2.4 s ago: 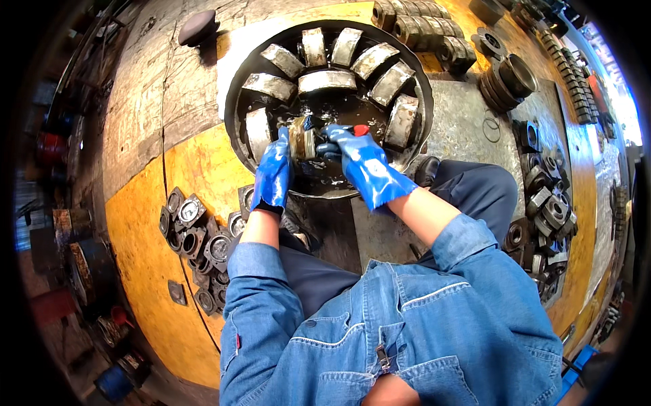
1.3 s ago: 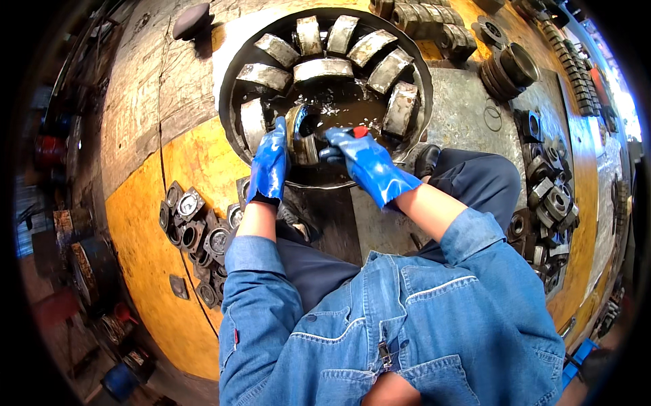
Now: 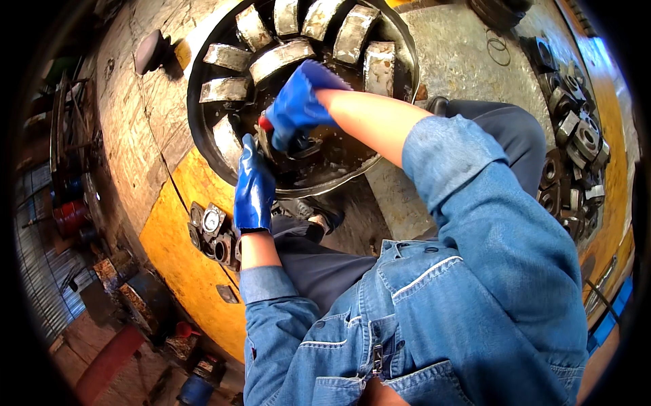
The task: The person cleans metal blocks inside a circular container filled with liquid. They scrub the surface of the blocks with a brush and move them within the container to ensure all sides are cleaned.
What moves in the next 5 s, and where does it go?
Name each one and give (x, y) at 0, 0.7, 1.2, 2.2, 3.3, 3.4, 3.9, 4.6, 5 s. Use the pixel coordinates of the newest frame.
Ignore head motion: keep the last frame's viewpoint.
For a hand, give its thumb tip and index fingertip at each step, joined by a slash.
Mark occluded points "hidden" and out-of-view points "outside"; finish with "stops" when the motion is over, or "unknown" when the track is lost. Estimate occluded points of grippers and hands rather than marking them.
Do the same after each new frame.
brush with red-tipped black handle: (283, 136) (300, 137) (314, 114) (297, 151) (305, 124) (305, 123) (303, 122) (300, 135) (300, 134)
square metal block with round bore: (277, 145) (274, 136) (274, 135) (274, 136) (282, 126) stops
left hand: (256, 162)/(252, 138) (259, 150)/(254, 133) (256, 155)/(251, 137) (259, 157)/(256, 134) (272, 129)/(266, 131) stops
right hand: (290, 125)/(289, 119) (311, 146)/(306, 135) (312, 101)/(309, 107) (311, 151)/(307, 143) (298, 120)/(297, 122) (308, 102)/(302, 110) (302, 118)/(293, 119) (307, 149)/(312, 140) (299, 140)/(299, 135)

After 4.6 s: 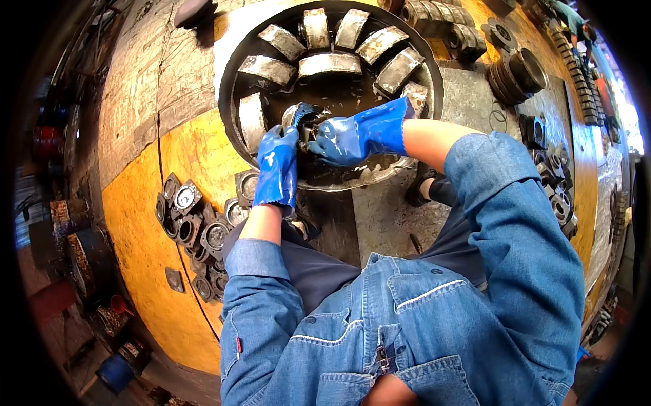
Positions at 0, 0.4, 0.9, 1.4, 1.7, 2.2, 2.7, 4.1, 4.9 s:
brush with red-tipped black handle: (318, 138) (317, 137) (327, 128) (319, 130) (309, 128) (317, 129) (310, 122) (320, 132) (329, 123)
right hand: (321, 152)/(326, 146) (315, 142)/(315, 138) (332, 117)/(322, 123) (325, 131)/(317, 128) (308, 141)/(306, 141) (321, 146)/(321, 140) (306, 133)/(309, 137) (324, 153)/(324, 146) (324, 114)/(317, 122)

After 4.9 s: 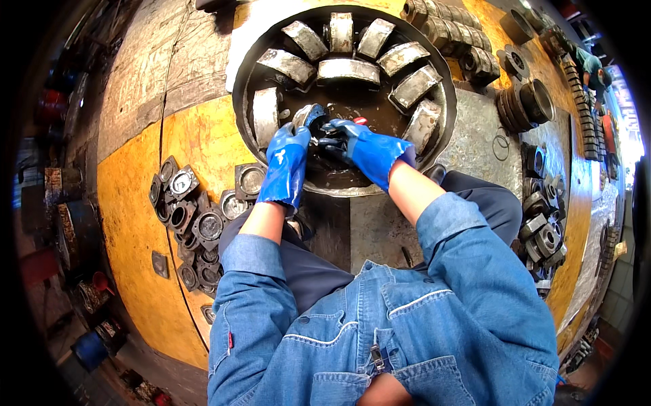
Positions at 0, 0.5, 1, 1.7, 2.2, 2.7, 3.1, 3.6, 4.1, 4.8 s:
brush with red-tipped black handle: (336, 129) (327, 130) (332, 143) (332, 151) (332, 137) (338, 120) (317, 130) (341, 132) (347, 131) (350, 135)
square metal block with round bore: (308, 126) (304, 130) (309, 126) (309, 124) (309, 125) (311, 124) (313, 122) (317, 122) (326, 123) (322, 126)
left hand: (302, 127)/(287, 124) (298, 130)/(283, 126) (302, 128)/(287, 125) (303, 127)/(291, 125) (301, 128)/(291, 126) (298, 126)/(295, 128) (300, 126)/(299, 127) (315, 128)/(300, 127) (327, 129)/(312, 135) (324, 129)/(307, 135)
right hand: (332, 120)/(324, 127) (319, 135)/(322, 138) (322, 155)/(321, 145) (331, 160)/(319, 148) (337, 145)/(334, 137) (338, 112)/(330, 113) (326, 145)/(326, 138) (340, 137)/(339, 125) (338, 144)/(350, 143) (346, 134)/(345, 124)

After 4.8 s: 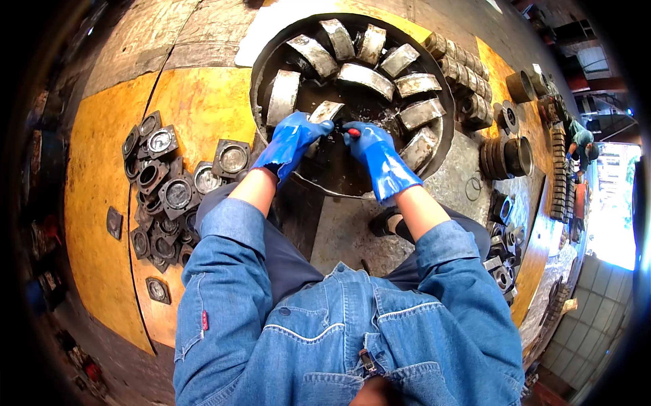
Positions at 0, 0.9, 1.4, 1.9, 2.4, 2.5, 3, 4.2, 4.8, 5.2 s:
brush with red-tipped black handle: (350, 139) (373, 146) (399, 124) (371, 127) (377, 121) (382, 119) (366, 140) (343, 108) (343, 94) (337, 104)
square metal block with round bore: (322, 124) (327, 122) (345, 126) (338, 134) (340, 132) (338, 136) (325, 140) stops
left hand: (332, 125)/(311, 127) (336, 135)/(308, 122) (342, 146)/(328, 122) (328, 152)/(325, 126) (334, 144)/(322, 115) (337, 130)/(321, 109) (299, 80)/(311, 87) (298, 78)/(317, 81) (342, 129)/(358, 143) (344, 150)/(348, 151)
right hand: (348, 137)/(348, 128) (365, 137)/(362, 145) (395, 128)/(389, 131) (373, 125)/(363, 131) (379, 120)/(370, 113) (384, 116)/(374, 109) (361, 132)/(361, 141) (353, 103)/(353, 101) (340, 93)/(338, 94) (335, 106)/(335, 113)

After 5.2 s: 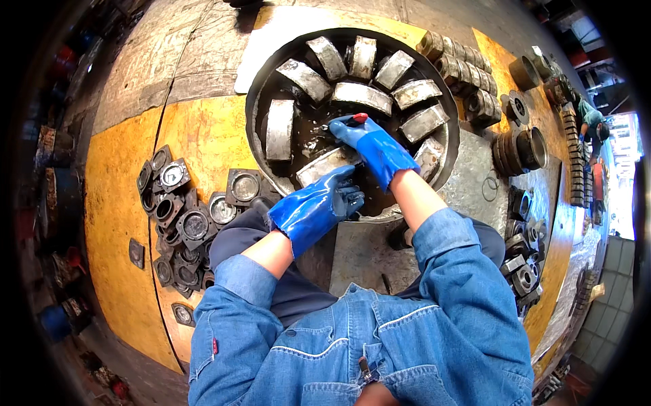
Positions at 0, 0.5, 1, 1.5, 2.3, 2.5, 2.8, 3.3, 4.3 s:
brush with red-tipped black handle: (338, 125) (374, 170) (379, 131) (364, 145) (364, 143) (366, 139) (400, 128) (353, 122) (326, 167)
square metal block with round bore: (328, 168) (331, 165) (337, 171) (339, 168) (340, 168) (343, 166) (350, 153) (321, 155) (307, 152)
left hand: (350, 172)/(355, 172) (338, 170)/(349, 159) (348, 172)/(344, 178) (346, 186)/(326, 175) (347, 180)/(334, 173) (358, 176)/(344, 168) (358, 158)/(358, 157) (329, 151)/(326, 151) (297, 138)/(298, 132)
right hand: (336, 128)/(337, 135) (373, 158)/(367, 165) (381, 125)/(365, 126) (353, 139)/(355, 147) (353, 142)/(357, 145) (360, 138)/(367, 141) (400, 121)/(393, 123) (352, 123)/(352, 122) (325, 167)/(323, 167)

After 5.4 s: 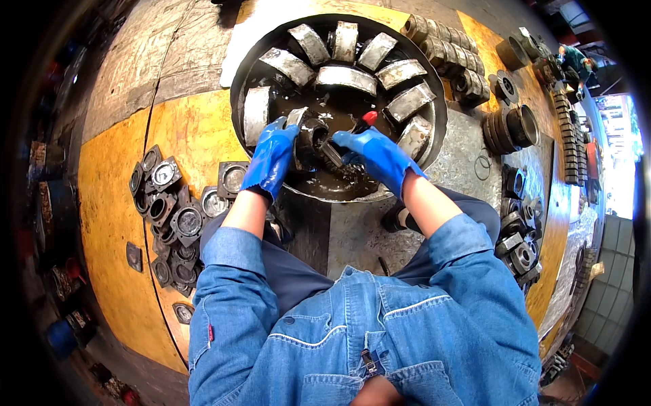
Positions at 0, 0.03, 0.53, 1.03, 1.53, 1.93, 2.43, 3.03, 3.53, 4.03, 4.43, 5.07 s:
brush with red-tipped black handle: (348, 139) (349, 137) (347, 135) (340, 148) (350, 119) (358, 127) (355, 160) (367, 135) (357, 140) (320, 156) (350, 164) (356, 140)
square metal block with round bore: (306, 139) (306, 139) (308, 138) (305, 137) (306, 137) (308, 138) (309, 137) (309, 138) (311, 135) (307, 138) (319, 136) (324, 140)
left hand: (297, 124)/(283, 117) (297, 123)/(283, 117) (299, 122)/(285, 116) (305, 124)/(299, 118) (300, 121)/(294, 118) (295, 124)/(286, 119) (298, 120)/(293, 115) (296, 123)/(286, 117) (298, 123)/(293, 116) (295, 118)/(301, 117) (324, 117)/(308, 116) (343, 119)/(335, 118)
right hand: (339, 134)/(333, 139) (341, 130)/(332, 136) (338, 138)/(339, 145) (336, 154)/(319, 145) (341, 123)/(336, 119) (351, 122)/(352, 132) (350, 156)/(348, 165) (354, 130)/(356, 135) (350, 136)/(353, 144) (312, 162)/(306, 155) (348, 166)/(345, 162) (352, 134)/(348, 130)

